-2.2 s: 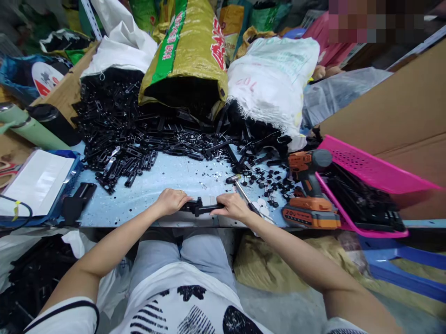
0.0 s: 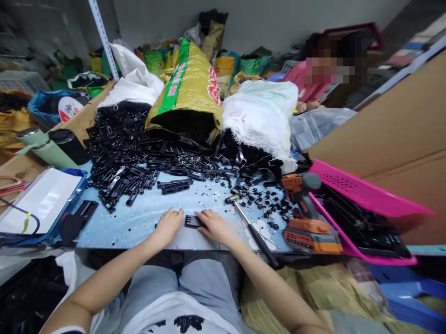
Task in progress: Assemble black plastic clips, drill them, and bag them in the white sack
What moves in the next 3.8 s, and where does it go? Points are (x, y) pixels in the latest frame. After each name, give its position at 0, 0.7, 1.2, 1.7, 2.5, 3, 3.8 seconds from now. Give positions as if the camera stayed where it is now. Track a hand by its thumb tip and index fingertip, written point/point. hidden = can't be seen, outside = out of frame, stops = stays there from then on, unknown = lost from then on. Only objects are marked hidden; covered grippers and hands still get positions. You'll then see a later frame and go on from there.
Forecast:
black plastic clip cover: (196, 222) (201, 225) (193, 218) (186, 227) (177, 224) (173, 226) (188, 225)
black clip inner channel: (167, 222) (183, 219) (183, 214) (172, 224) hidden hidden (179, 236)
long black plastic strip: hidden hidden hidden hidden (202, 233) (199, 231) (212, 231)
left hand: (175, 220)/(182, 217) (185, 221)/(187, 207) (183, 216)/(187, 204) (174, 220)/(173, 207) (194, 231)/(194, 220) (195, 237)/(190, 221) (210, 181)/(211, 182)
right hand: (198, 228)/(194, 214) (194, 220)/(189, 204) (188, 223)/(190, 203) (195, 198)/(191, 187) (205, 238)/(209, 232) (206, 231)/(206, 227) (213, 213)/(212, 208)

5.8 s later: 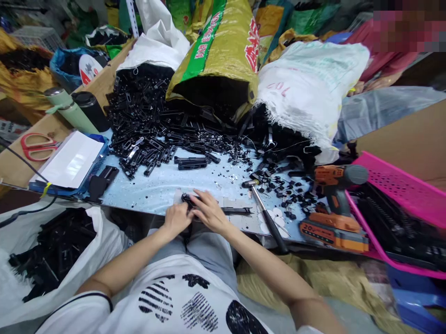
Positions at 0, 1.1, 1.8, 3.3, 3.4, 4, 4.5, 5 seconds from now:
black plastic clip cover: (195, 202) (200, 203) (199, 200) (208, 279) (204, 250) (192, 169) stops
long black plastic strip: (233, 211) (221, 209) (233, 209) (231, 279) hidden hidden hidden hidden
right hand: (198, 207)/(193, 193) (218, 211)/(213, 197) (191, 207)/(187, 196) (205, 289)/(205, 261) (191, 233)/(190, 225) (232, 109)/(238, 110) (239, 121)/(238, 119) (230, 111)/(234, 112)

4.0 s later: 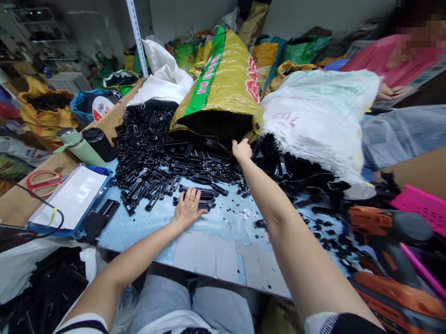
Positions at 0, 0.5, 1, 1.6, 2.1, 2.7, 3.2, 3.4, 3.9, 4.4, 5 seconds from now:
black plastic clip piece: hidden (229, 152) (233, 148) (234, 218) outside hidden hidden hidden hidden hidden hidden
shiny black clip channel: hidden hidden (190, 209) (193, 236) (233, 201) stops
black plastic clip cover: hidden hidden hidden hidden hidden hidden (210, 149) (206, 211) (223, 217) (231, 244) (219, 253)
black clip inner channel: hidden hidden hidden hidden hidden hidden hidden (132, 197) (192, 231) (186, 235) (198, 243)
left hand: (208, 211)/(201, 193) (168, 168)/(167, 160) (193, 211)/(195, 201) (200, 228)/(200, 239) (221, 250)/(216, 246) (188, 228)/(188, 229) (140, 188)/(135, 184) (138, 188)/(137, 184) (191, 234)/(190, 237) (187, 240)/(185, 240) (202, 250)/(204, 234)
right hand: (236, 142)/(243, 142) (245, 153)/(243, 151) (234, 143)/(238, 144) (237, 233)/(235, 221) outside (225, 161)/(224, 156) (207, 160)/(211, 158) (214, 221)/(209, 208) (226, 224)/(230, 216) (224, 266)/(225, 254) (210, 250)/(204, 227)

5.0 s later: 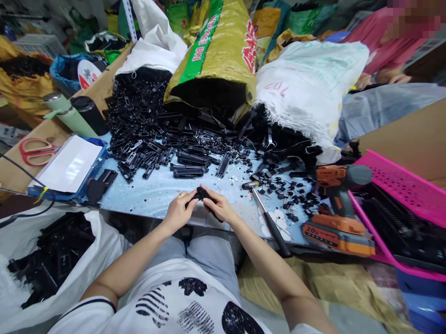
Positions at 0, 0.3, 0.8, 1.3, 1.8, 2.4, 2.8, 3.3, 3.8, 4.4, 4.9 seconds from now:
black plastic clip cover: (210, 204) (205, 205) (207, 209) (198, 202) (193, 201) (187, 201) (185, 204) (202, 205) stops
black clip inner channel: (193, 199) (195, 199) hidden hidden hidden hidden hidden (186, 213) stops
long black plastic strip: hidden hidden (262, 170) (270, 169) (237, 203) (213, 214) (213, 211) (227, 215) (233, 219) stops
left hand: (196, 201)/(198, 190) (194, 197)/(198, 186) (199, 206)/(210, 202) (197, 206)/(200, 196) (192, 204)/(197, 196) (201, 205)/(206, 198) (208, 216)/(204, 202) (225, 174)/(227, 170) (226, 166)/(229, 164) (181, 196)/(186, 197) (185, 198)/(190, 200)
right hand: (203, 200)/(198, 185) (201, 202)/(199, 186) (262, 154)/(275, 154) (259, 181)/(254, 179) (245, 203)/(236, 194) (213, 219)/(217, 215) (214, 214)/(216, 210) (224, 218)/(226, 212) (252, 168)/(254, 167) (230, 182)/(229, 179) (222, 207)/(217, 210)

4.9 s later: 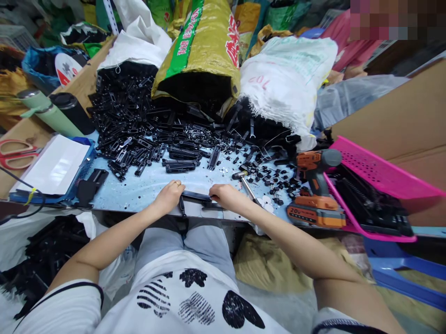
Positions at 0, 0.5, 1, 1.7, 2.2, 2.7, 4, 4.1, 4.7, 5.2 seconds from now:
black plastic clip cover: (197, 198) (197, 198) (193, 198) (195, 196) (194, 194) (196, 195) (183, 197) (185, 190) hidden hidden
long black plastic strip: (220, 207) (220, 207) (220, 207) (220, 207) (220, 207) (223, 201) (195, 195) (196, 187) hidden hidden
black plastic clip cover: hidden hidden hidden hidden hidden hidden hidden hidden (204, 110) (215, 191)
black clip inner channel: hidden hidden hidden hidden hidden hidden hidden hidden (141, 142) (180, 195)
left hand: (180, 190)/(185, 192) (184, 195)/(179, 189) (188, 206)/(183, 209) (184, 204)/(179, 207) (186, 204)/(181, 206) (208, 203)/(207, 191) (192, 205)/(192, 192) (189, 195)/(190, 184) (146, 141)/(149, 140) (178, 197)/(179, 193)
right hand: (216, 196)/(211, 199) (205, 201)/(200, 194) (186, 199)/(179, 187) (184, 200)/(180, 189) (184, 199)/(179, 189) (213, 206)/(209, 192) (193, 151)/(193, 146) (202, 132)/(203, 128) (209, 113)/(214, 118) (214, 187)/(210, 178)

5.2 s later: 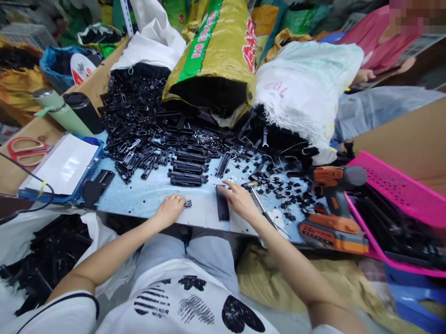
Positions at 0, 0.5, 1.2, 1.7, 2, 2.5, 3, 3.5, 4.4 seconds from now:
black plastic clip cover: (222, 203) (214, 213) (205, 211) (201, 208) (199, 209) (199, 209) (191, 206) (190, 205) (206, 209)
black clip inner channel: (185, 203) (194, 204) hidden hidden hidden hidden hidden hidden (192, 219)
long black plastic strip: hidden hidden hidden hidden (247, 180) (226, 188) (214, 219) (215, 212) (233, 220)
left hand: (182, 205)/(184, 201) (198, 205)/(201, 195) (195, 207)/(203, 196) (197, 209)/(203, 199) (217, 184)/(214, 179) (213, 192)/(212, 186) (214, 230)/(210, 206) (215, 218)/(212, 202) (227, 178)/(227, 180)
right hand: (221, 197)/(218, 188) (208, 205)/(202, 190) (241, 169)/(239, 164) unknown

